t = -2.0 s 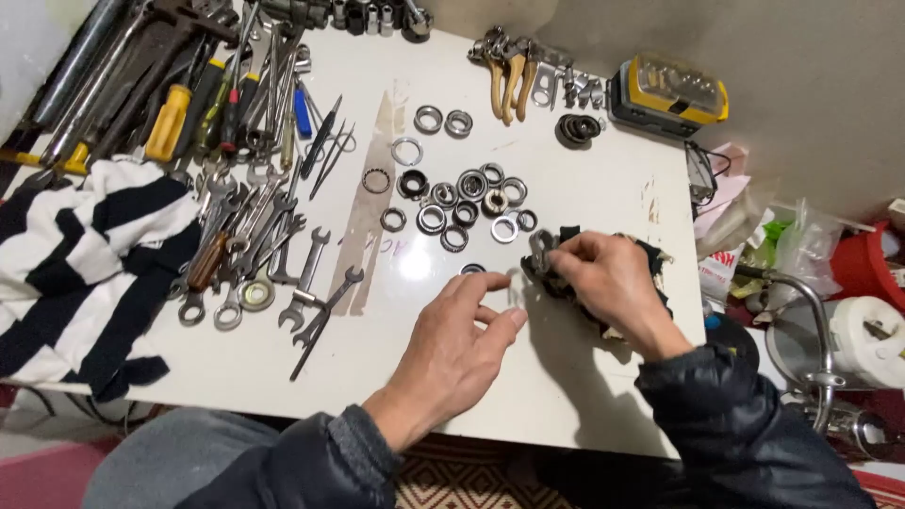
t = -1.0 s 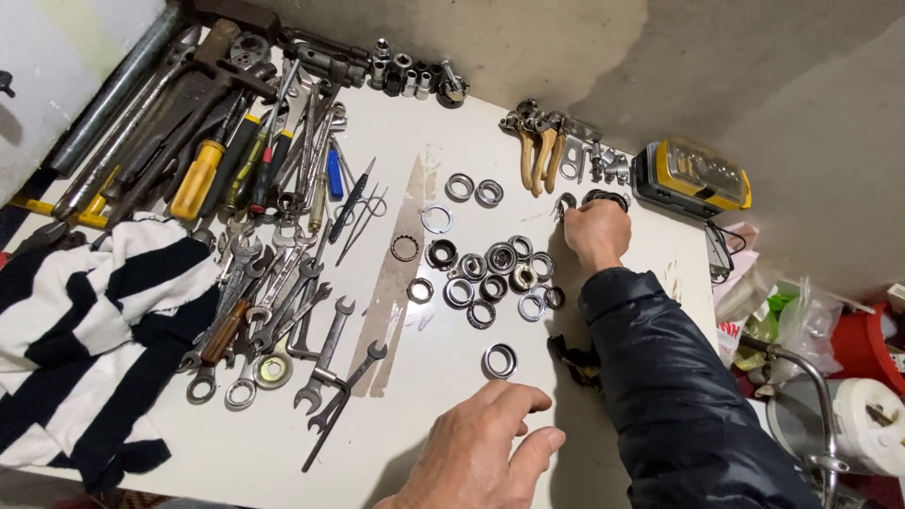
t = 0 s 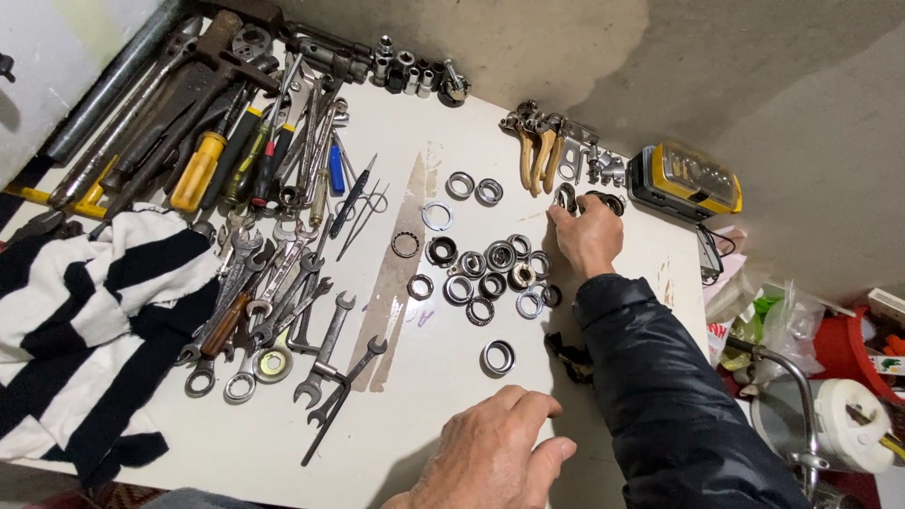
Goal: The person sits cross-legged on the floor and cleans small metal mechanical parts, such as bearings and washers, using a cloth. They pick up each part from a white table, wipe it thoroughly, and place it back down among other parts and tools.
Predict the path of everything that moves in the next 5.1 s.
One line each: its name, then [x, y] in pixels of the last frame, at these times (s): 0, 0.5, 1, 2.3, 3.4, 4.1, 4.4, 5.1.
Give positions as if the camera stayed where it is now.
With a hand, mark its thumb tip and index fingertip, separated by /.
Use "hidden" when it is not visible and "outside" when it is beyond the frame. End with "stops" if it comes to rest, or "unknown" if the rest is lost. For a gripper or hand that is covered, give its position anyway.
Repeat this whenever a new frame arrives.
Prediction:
black and tan rag: [568, 356] [568, 356] [685, 464] outside outside outside outside outside
left hand: [564, 446]/[554, 412] [564, 452]/[563, 419] [588, 441]/[574, 392] [525, 462]/[513, 423] [423, 418]/[415, 403] [437, 436]/[417, 401] [410, 442]/[392, 418] [434, 421]/[416, 398]
right hand: [555, 210]/[580, 204] [591, 335]/[611, 305] [610, 404]/[604, 381] [565, 484]/[558, 441] outside/[583, 471] outside/[560, 450] outside/[568, 453] outside/[573, 460]

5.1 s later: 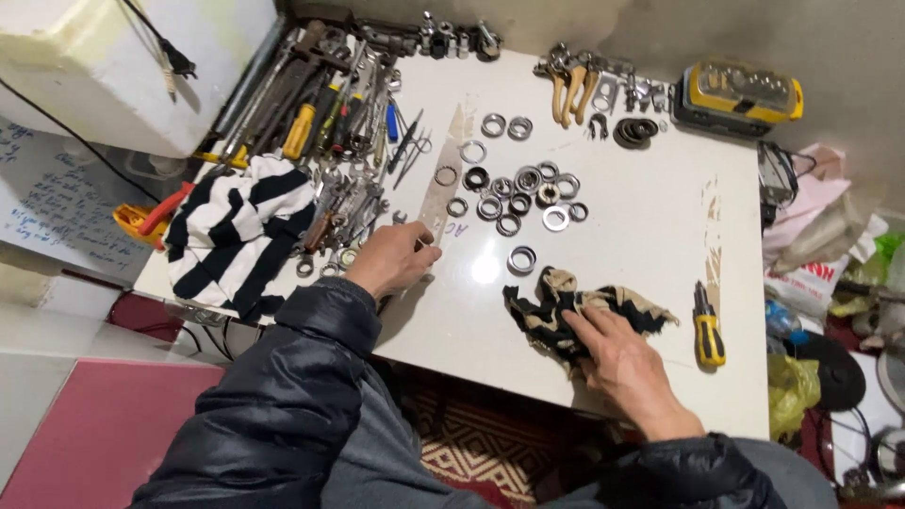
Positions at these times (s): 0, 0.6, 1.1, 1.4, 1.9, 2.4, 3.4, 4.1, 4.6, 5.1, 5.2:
black and tan rag: [580, 314] [576, 315] [573, 311] [565, 300] [613, 284] [579, 302] [590, 302] [588, 318] [594, 317] [588, 276] [593, 285]
steel bearing cup ring: [522, 260] [522, 260] [522, 260] [520, 256] [533, 259] hidden hidden hidden [594, 300] hidden hidden
left hand: [433, 253]/[425, 246] [481, 265]/[480, 243] [505, 275]/[517, 247] [511, 273]/[523, 244] [529, 258]/[525, 262] [559, 284]/[564, 299] [584, 306]/[587, 292] [574, 306]/[589, 300] [584, 308]/[590, 298] [565, 287]/[577, 286] [564, 290]/[580, 289]
right hand: [597, 370]/[569, 310] [574, 365]/[562, 322] [574, 348]/[568, 321] [582, 325]/[578, 291] [624, 292]/[625, 273] [590, 304]/[591, 276] [604, 286]/[593, 278] [606, 273]/[592, 283] [612, 260]/[597, 296] [587, 295]/[584, 278] [592, 283]/[588, 278]

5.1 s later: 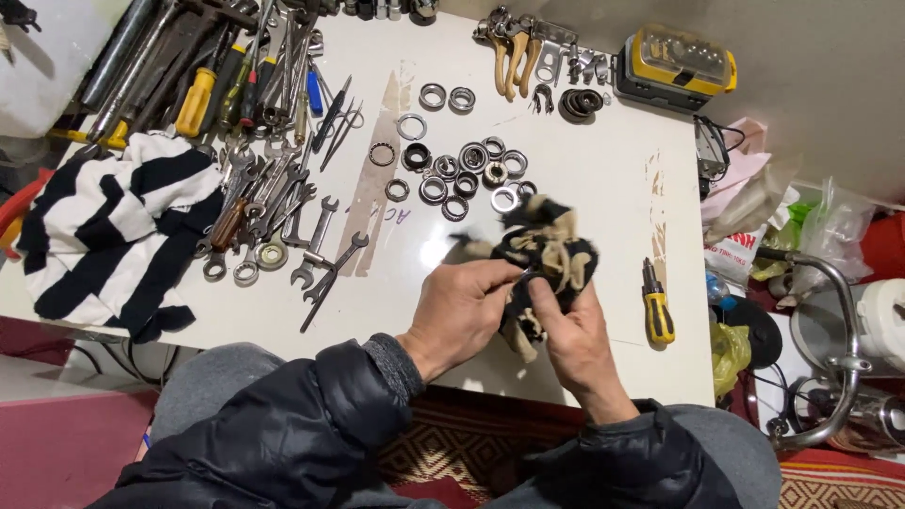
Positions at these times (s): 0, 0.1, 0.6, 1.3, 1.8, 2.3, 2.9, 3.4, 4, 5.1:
black and tan rag: [540, 266] [545, 276] [555, 265] [545, 268] [546, 280] [549, 285] [553, 277] [558, 280] [561, 280] [554, 294]
steel bearing cup ring: hidden hidden hidden hidden [527, 291] [538, 298] hidden hidden hidden [521, 272]
left hand: [516, 281]/[530, 279] [516, 286]/[533, 283] [509, 294]/[506, 300] [518, 290]/[509, 299] [523, 294]/[512, 302] [534, 308]/[532, 293] [516, 289]/[520, 288] [516, 297]/[516, 302] [522, 295]/[526, 289] [499, 289]/[513, 276]
right hand: [540, 288]/[536, 268] [545, 274]/[540, 268] [521, 282]/[529, 265] [544, 286]/[532, 261] [564, 264]/[539, 285] [566, 257]/[554, 259] [540, 284]/[533, 268] [539, 275]/[532, 268] [557, 261]/[546, 260] [541, 284]/[534, 272]

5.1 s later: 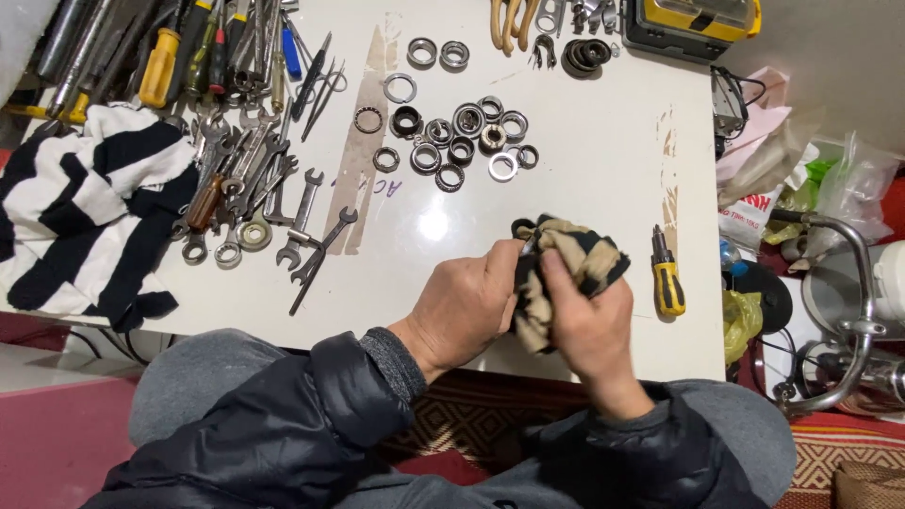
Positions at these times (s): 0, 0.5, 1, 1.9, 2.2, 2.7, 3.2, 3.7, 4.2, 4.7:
black and tan rag: [563, 271] [554, 272] [584, 261] [552, 249] [565, 254] [552, 262] [557, 265] [560, 265] [549, 259] [555, 266]
steel bearing cup ring: [527, 247] [519, 254] [513, 231] [525, 250] [524, 246] [538, 266] [535, 269] [528, 262] stops
left hand: [502, 266]/[519, 252] [509, 259]/[517, 253] [516, 250]/[511, 231] [532, 268]/[522, 260] [528, 267]/[521, 260] [541, 283]/[527, 274] [538, 283]/[522, 273] [519, 271]/[532, 240] [520, 284]/[530, 253] [525, 277]/[525, 248]
right hand: [549, 261]/[541, 248] [563, 241]/[540, 237] [565, 233]/[568, 244] [540, 263]/[545, 240] [542, 281]/[543, 269] [568, 253]/[560, 244] [561, 259]/[556, 261] [524, 277]/[531, 284] [531, 286]/[533, 293] [569, 261]/[567, 252]

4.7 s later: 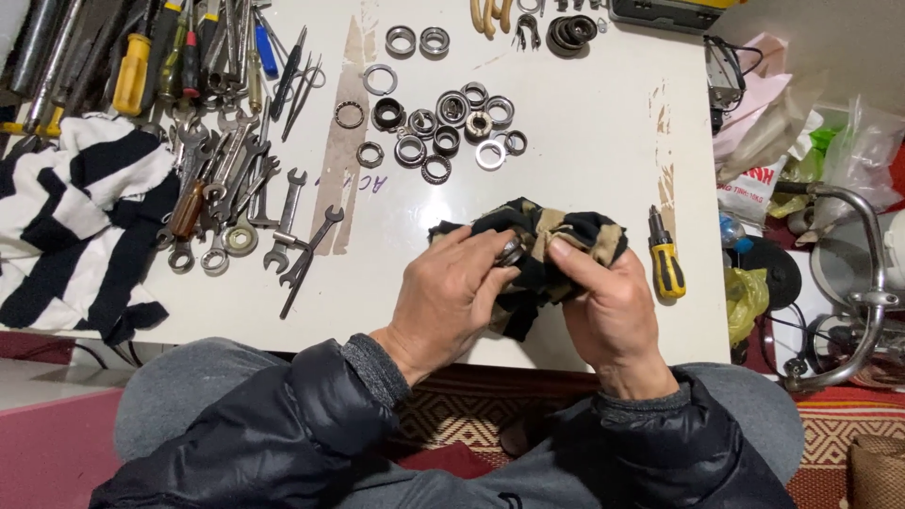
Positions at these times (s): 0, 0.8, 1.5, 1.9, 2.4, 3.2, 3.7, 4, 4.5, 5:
black and tan rag: [544, 252] [516, 251] [520, 253] [539, 252] stops
steel bearing cup ring: [509, 250] [525, 273] [523, 266] [522, 261] [511, 247] [511, 262] [523, 283] [527, 293] [513, 234] [507, 256]
left hand: [514, 265]/[512, 235] [532, 283]/[526, 259] [521, 279]/[519, 259] [533, 275]/[528, 238] [512, 250]/[517, 236] [496, 250]/[510, 246] [508, 270]/[521, 267] [515, 281]/[526, 285] [506, 255]/[503, 231] [517, 272]/[517, 246]
right hand: [558, 246]/[556, 237] [558, 235]/[528, 248] [548, 243]/[522, 254] [560, 232]/[538, 239] [548, 236]/[529, 254] [557, 258]/[533, 256] [538, 240]/[537, 241] [530, 255]/[534, 236] [566, 238]/[553, 227] [536, 245]/[538, 236]

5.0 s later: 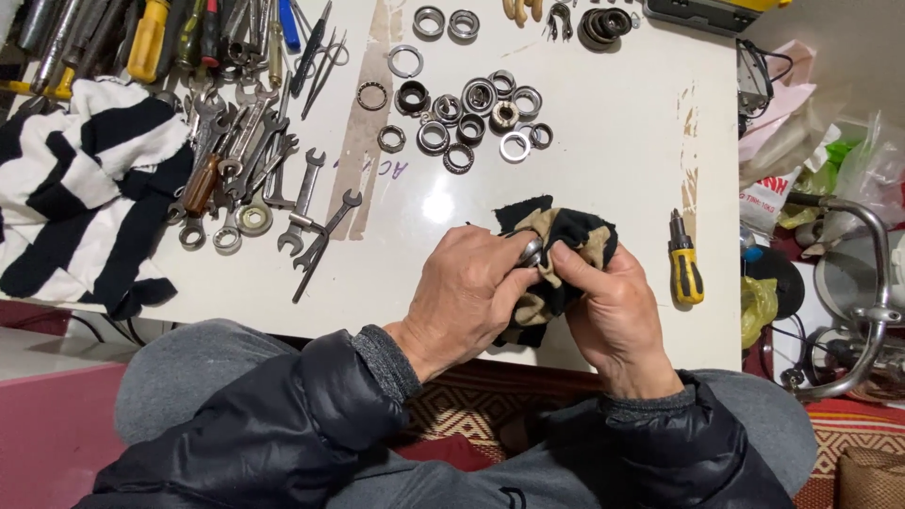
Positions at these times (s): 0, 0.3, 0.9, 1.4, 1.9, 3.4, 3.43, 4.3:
black and tan rag: [559, 254] [553, 256] [547, 259] [536, 259] [530, 254] [554, 273] [554, 273] [548, 277]
left hand: [540, 268]/[540, 242] [521, 259]/[535, 240] [522, 259]/[528, 251] [518, 259]/[529, 239] [516, 265]/[525, 249] [534, 267]/[536, 223] [534, 268]/[536, 225] [538, 278]/[539, 235]
right hand: [561, 242]/[563, 233] [532, 264]/[546, 266] [532, 260]/[551, 246] [537, 250]/[541, 270] [537, 252]/[547, 276] [560, 256]/[579, 248] [559, 259]/[578, 249] [550, 282]/[581, 286]

